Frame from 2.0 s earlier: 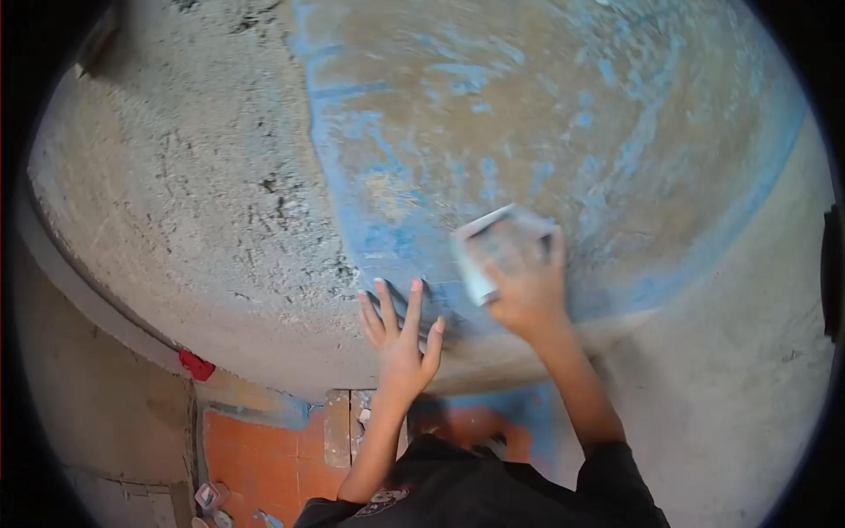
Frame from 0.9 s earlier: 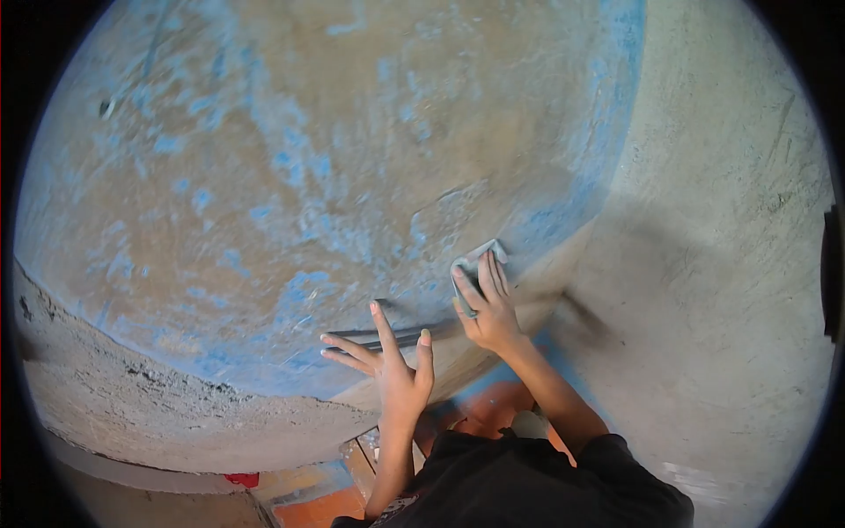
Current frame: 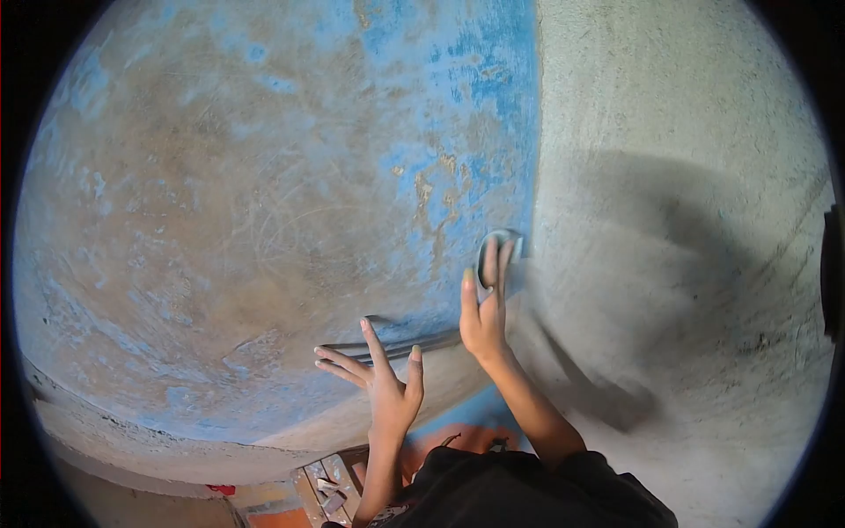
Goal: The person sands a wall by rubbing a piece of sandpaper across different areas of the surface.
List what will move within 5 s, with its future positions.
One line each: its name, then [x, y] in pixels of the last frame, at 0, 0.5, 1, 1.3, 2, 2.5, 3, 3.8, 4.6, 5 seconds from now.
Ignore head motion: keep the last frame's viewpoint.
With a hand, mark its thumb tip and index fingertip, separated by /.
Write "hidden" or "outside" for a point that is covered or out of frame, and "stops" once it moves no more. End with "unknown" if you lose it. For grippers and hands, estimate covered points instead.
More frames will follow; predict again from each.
folded pale blue sandpaper sheet: [498, 260] [471, 224] [398, 235] [332, 275] [184, 405] [172, 422] [243, 426] [332, 371] [405, 296] [427, 287]
right hand: [461, 278]/[491, 239] [429, 266]/[451, 199] [369, 284]/[372, 202] [331, 336]/[295, 271] [208, 428]/[166, 405] [194, 443]/[158, 427] [247, 446]/[228, 417] [329, 385]/[320, 358] [406, 325]/[392, 275] [397, 319]/[407, 262]

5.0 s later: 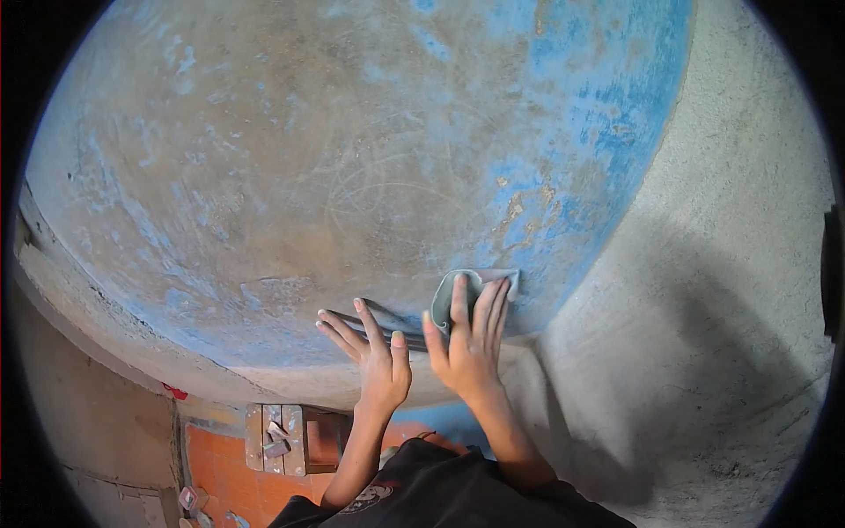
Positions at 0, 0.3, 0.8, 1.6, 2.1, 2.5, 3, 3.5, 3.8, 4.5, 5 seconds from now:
folded pale blue sandpaper sheet: [473, 298] [506, 231] [359, 272] [144, 308] [143, 302] [177, 297] [237, 315] [347, 314] [394, 328] [502, 215] [332, 263]
left hand: [400, 335]/[355, 300] [384, 342]/[355, 306] [302, 340]/[279, 309] [176, 353]/[164, 327] [183, 360]/[173, 333] [186, 360]/[172, 332] [200, 361]/[176, 331] [244, 358]/[206, 325] [319, 353]/[267, 315] [395, 342]/[364, 301] [379, 308]/[333, 256]
right hand: [431, 315]/[464, 267] [435, 261]/[484, 195] [342, 328]/[325, 267] [158, 337]/[133, 305] [158, 336]/[133, 304] [184, 324]/[167, 282] [223, 322]/[233, 292] [306, 320]/[352, 292] [357, 342]/[393, 311] [439, 263]/[461, 203] [350, 316]/[325, 289]

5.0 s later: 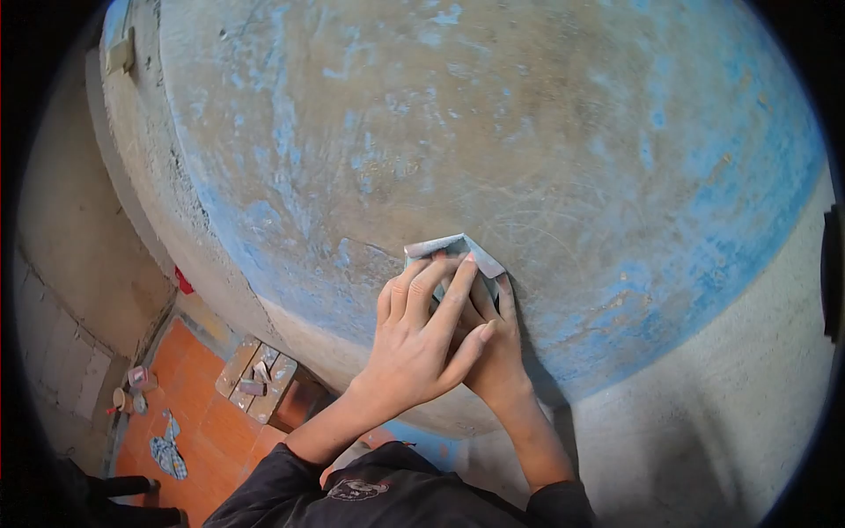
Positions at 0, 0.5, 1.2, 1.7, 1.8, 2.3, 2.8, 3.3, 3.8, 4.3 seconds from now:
folded pale blue sandpaper sheet: [453, 268] [369, 220] [240, 221] [250, 241] [287, 291] [312, 309] [282, 255] [333, 295] [337, 310] [333, 301]
left hand: [480, 329]/[468, 265] [449, 266]/[352, 189] [268, 227]/[229, 213] [273, 248]/[244, 229] [306, 301]/[287, 278] [327, 318]/[313, 299] [314, 267]/[285, 258] [370, 300]/[327, 285] [368, 315]/[332, 299] [360, 308]/[325, 290]
right hand: [436, 320]/[428, 286] [420, 358]/[417, 333] [334, 294]/[336, 279] [293, 264]/[302, 245] [293, 266]/[299, 244] [304, 281]/[313, 257] [485, 329]/[509, 303] [514, 341]/[534, 315] [510, 348]/[519, 324] [509, 348]/[515, 327]

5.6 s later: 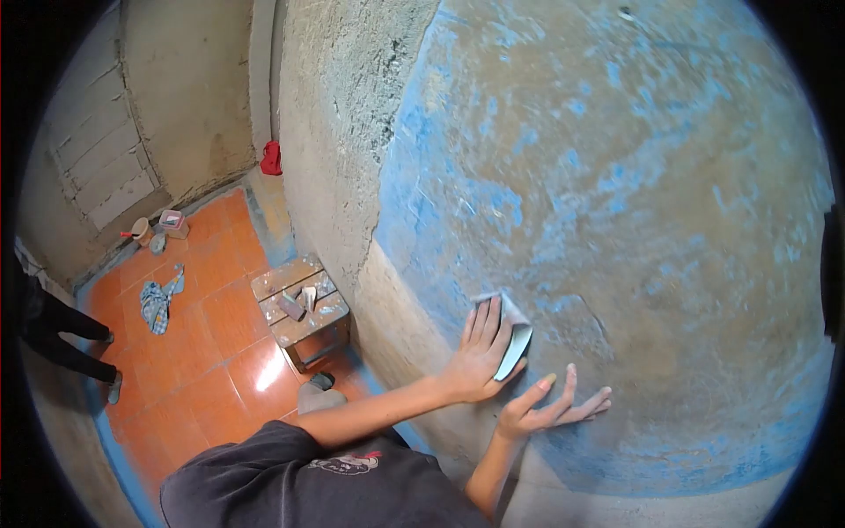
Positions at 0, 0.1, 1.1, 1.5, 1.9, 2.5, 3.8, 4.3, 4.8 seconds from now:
folded pale blue sandpaper sheet: [503, 331] [492, 281] [509, 299] [543, 359] [569, 413] [586, 457] [684, 480] [709, 457] [709, 427]
left hand: [519, 363]/[504, 313] [509, 321]/[491, 262] [459, 309]/[519, 302] [466, 323]/[519, 309] [475, 324]/[516, 287] [561, 395]/[600, 350] [578, 424]/[603, 410] [582, 390]/[604, 359] unknown
right hand: [553, 381]/[577, 368] [526, 354]/[551, 340] [451, 289]/[499, 292] [520, 327]/[558, 353] [541, 359]/[567, 399] [567, 422]/[593, 452] [664, 463]/[698, 473] [681, 436]/[721, 442] [679, 399]/[728, 410]

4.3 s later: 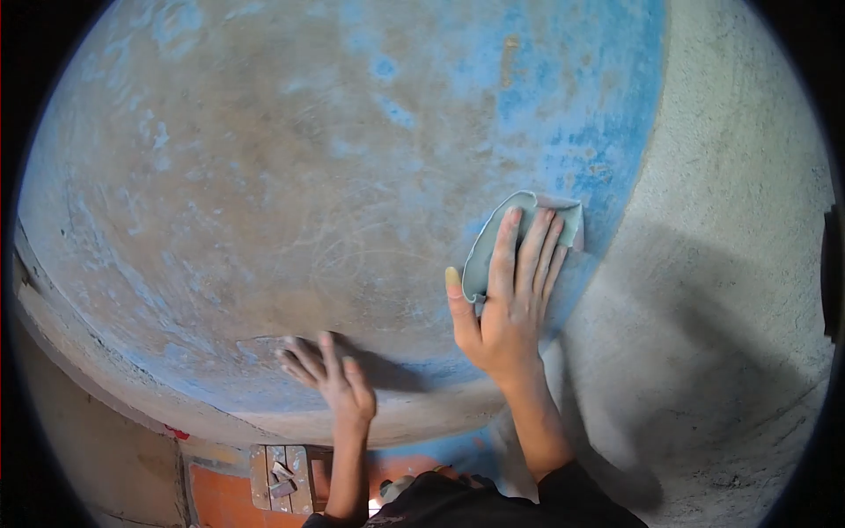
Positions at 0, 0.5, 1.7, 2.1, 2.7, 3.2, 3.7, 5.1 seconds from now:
folded pale blue sandpaper sheet: [519, 240] [417, 260] [228, 382] [311, 391] [333, 399] [436, 381] [484, 365] [191, 352]
right hand: [448, 281]/[506, 214] [363, 287]/[411, 218] [224, 403]/[204, 372] [280, 387]/[311, 371] [306, 402]/[338, 385] [401, 389]/[434, 367] [445, 374]/[477, 349] [194, 379]/[174, 348]

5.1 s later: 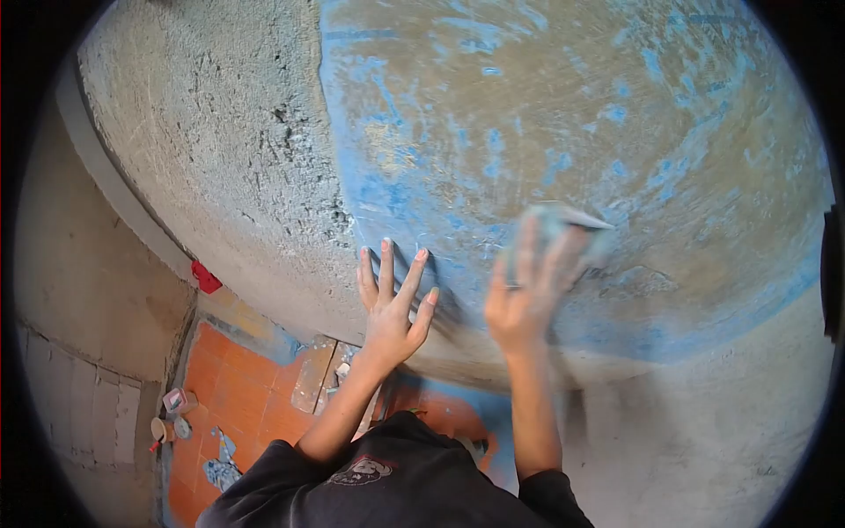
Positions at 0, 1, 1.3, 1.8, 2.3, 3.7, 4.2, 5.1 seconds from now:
folded pale blue sandpaper sheet: [558, 243] [603, 343] [550, 337] [643, 347] [726, 339] [595, 183] [536, 125] [583, 278]
left hand: [429, 296]/[421, 253] [448, 312]/[437, 262] [493, 324]/[480, 267] [594, 342]/[586, 290] [641, 341]/[645, 299] [442, 273]/[419, 221] [420, 288]/[404, 235] [495, 298]/[450, 240]
right hand: [497, 270]/[524, 222] [587, 331]/[610, 329] [518, 340]/[548, 319] [623, 345]/[647, 332] [706, 333]/[732, 320] [573, 222]/[559, 162] [498, 182]/[485, 94] [562, 312]/[559, 271]

